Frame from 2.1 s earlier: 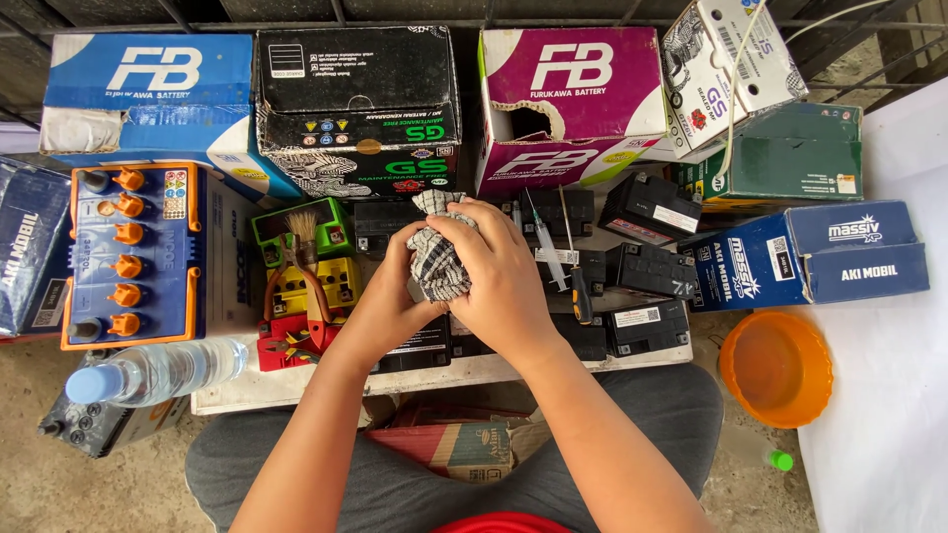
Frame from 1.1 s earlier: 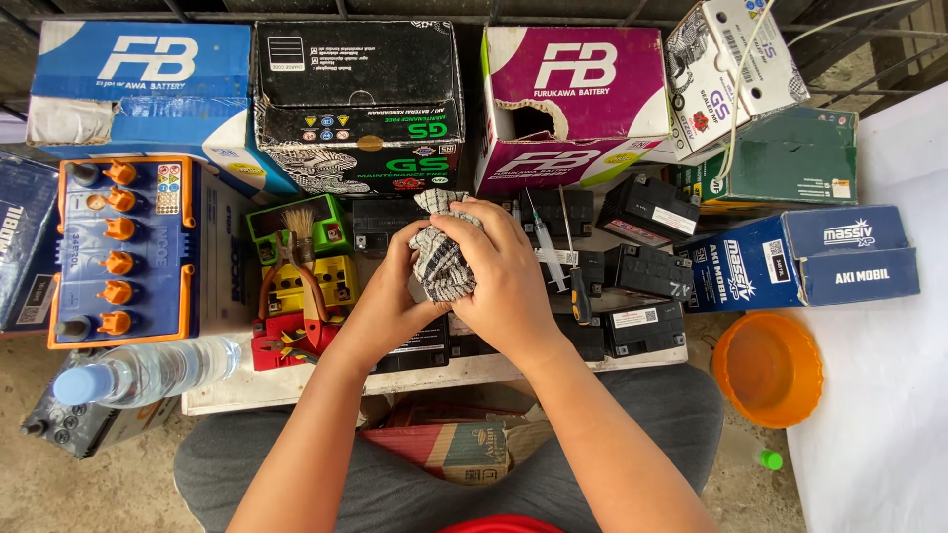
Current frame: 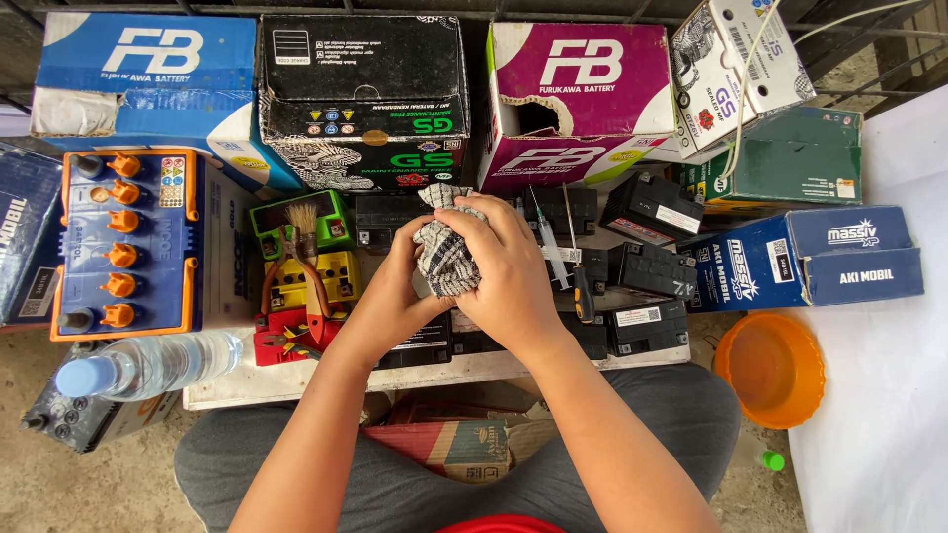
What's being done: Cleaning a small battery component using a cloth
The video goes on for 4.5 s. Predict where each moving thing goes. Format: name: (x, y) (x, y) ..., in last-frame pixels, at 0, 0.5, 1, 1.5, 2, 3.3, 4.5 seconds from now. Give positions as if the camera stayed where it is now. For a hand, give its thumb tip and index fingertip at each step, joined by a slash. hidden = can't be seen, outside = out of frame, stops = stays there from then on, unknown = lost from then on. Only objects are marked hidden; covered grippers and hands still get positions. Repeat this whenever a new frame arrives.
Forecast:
right hand: (467, 262)/(436, 211) (452, 258)/(437, 212) (449, 251)/(434, 207) (451, 257)/(436, 213) stops

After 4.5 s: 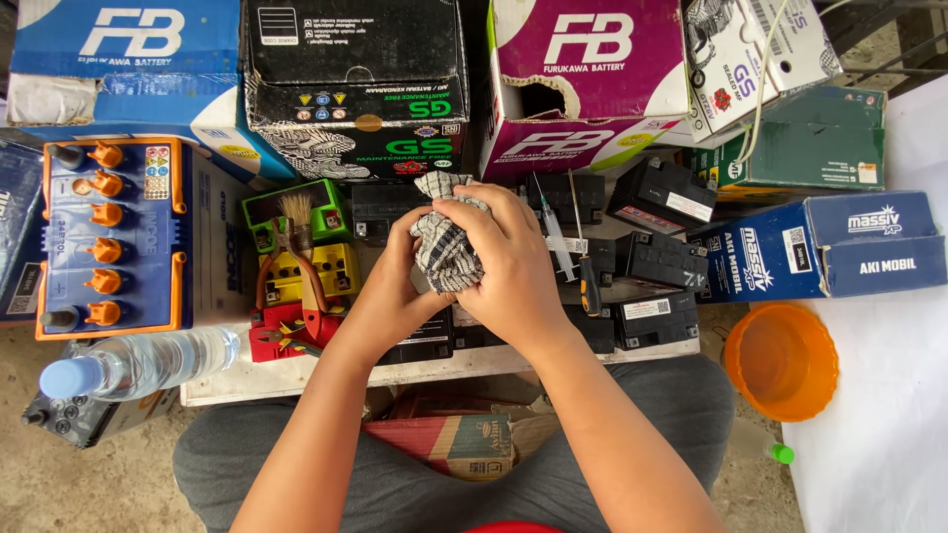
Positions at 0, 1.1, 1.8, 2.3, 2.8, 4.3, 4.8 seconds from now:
right hand: (455, 252)/(435, 202) (454, 251)/(436, 203) (455, 249)/(435, 203) (449, 248)/(436, 202) (438, 270)/(432, 207) (390, 304)/(436, 189) (419, 239)/(447, 195)

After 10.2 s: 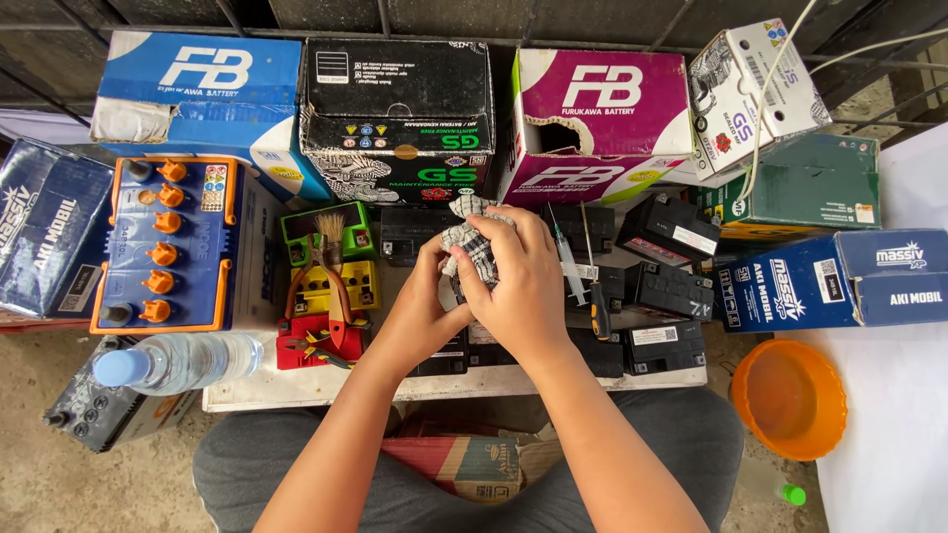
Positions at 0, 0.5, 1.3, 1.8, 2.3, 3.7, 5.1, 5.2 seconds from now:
grey checked cloth: (470, 246) (470, 244) (480, 239) (479, 246) (485, 256) (446, 246) (461, 236) (499, 228)
small black battery: (452, 287) (451, 287) (460, 272) (463, 277) (464, 274) hidden (451, 280) (471, 267)
right hand: (457, 248)/(471, 219) (457, 249)/(470, 218) (473, 248)/(478, 218) (468, 250)/(477, 219) (477, 272)/(474, 239) (439, 268)/(442, 232) (452, 249)/(456, 218) (492, 236)/(502, 205)

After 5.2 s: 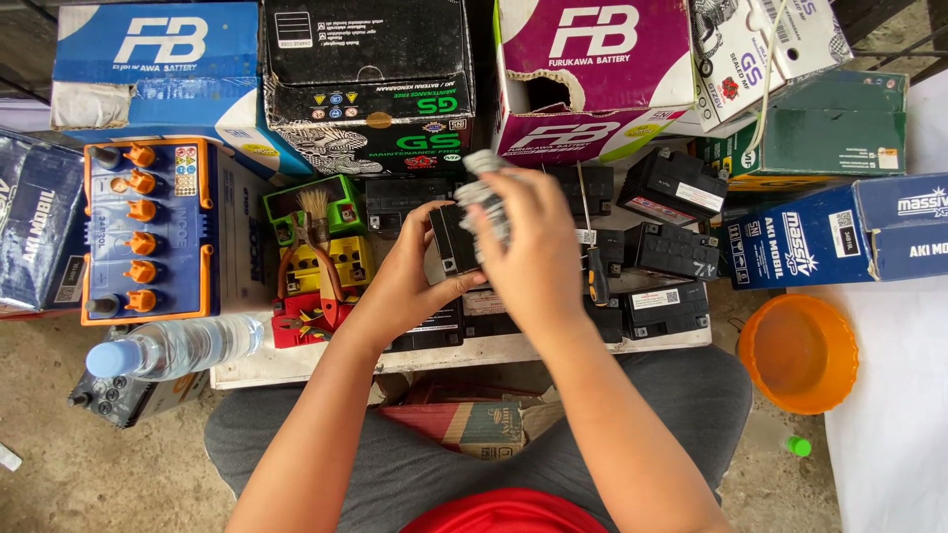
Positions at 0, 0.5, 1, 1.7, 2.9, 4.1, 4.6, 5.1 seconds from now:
grey checked cloth: (483, 200) (538, 231) (563, 255) (485, 229) (523, 211) (483, 226) (538, 214) (536, 212)
small black battery: (458, 241) (491, 232) (502, 243) (452, 259) (491, 252) (460, 257) (486, 249) (484, 248)
left hand: (478, 279)/(450, 206) (504, 289)/(491, 176) (508, 283)/(513, 197) (478, 292)/(450, 212) (506, 288)/(500, 204) (486, 290)/(473, 214) (482, 293)/(463, 212) (482, 292)/(460, 213)
right hand: (476, 208)/(485, 175) (526, 234)/(535, 211) (549, 252)/(561, 231) (469, 237)/(478, 204) (511, 214)/(526, 184) (471, 234)/(484, 201) (529, 218)/(546, 194) (527, 221)/(543, 199)

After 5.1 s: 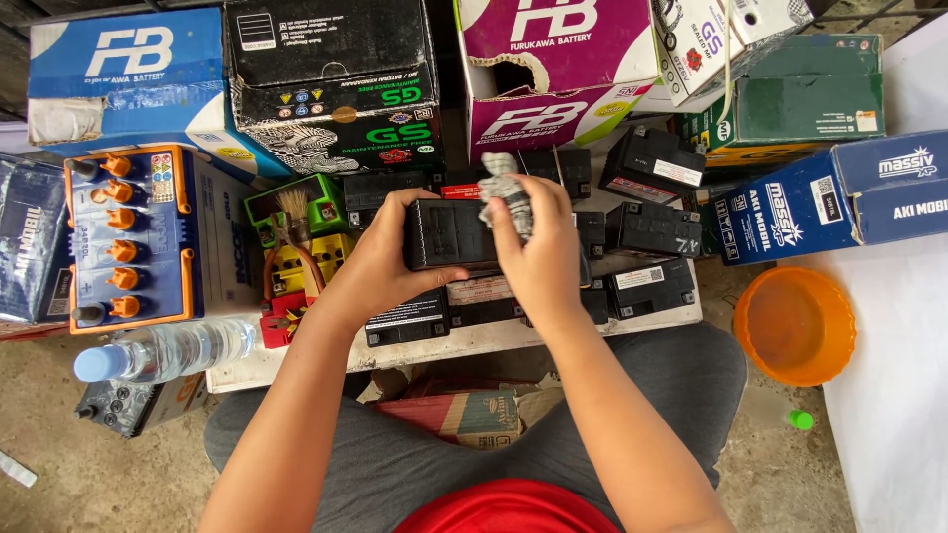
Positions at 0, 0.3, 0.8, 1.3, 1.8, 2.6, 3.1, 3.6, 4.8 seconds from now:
grey checked cloth: (505, 195) (434, 214) (520, 202) (516, 199) (501, 201) (482, 205) (469, 192) (494, 185) (460, 186)
small black battery: (458, 235) (429, 245) (468, 236) (465, 233) (460, 236) (451, 240) (451, 238) (463, 237) (443, 242)
left hand: (459, 279)/(431, 202) (448, 280)/(424, 206) (469, 279)/(442, 201) (478, 275)/(443, 197) (473, 276)/(439, 205) (453, 251)/(436, 203) (456, 255)/(434, 188) (459, 256)/(423, 182) (452, 255)/(421, 188)
right hand: (497, 205)/(511, 182) (424, 225)/(432, 196) (504, 206)/(525, 181) (500, 200)/(518, 174) (489, 210)/(501, 179) (471, 219)/(479, 186) (468, 206)/(464, 174) (489, 195)/(486, 164) (457, 201)/(451, 170)

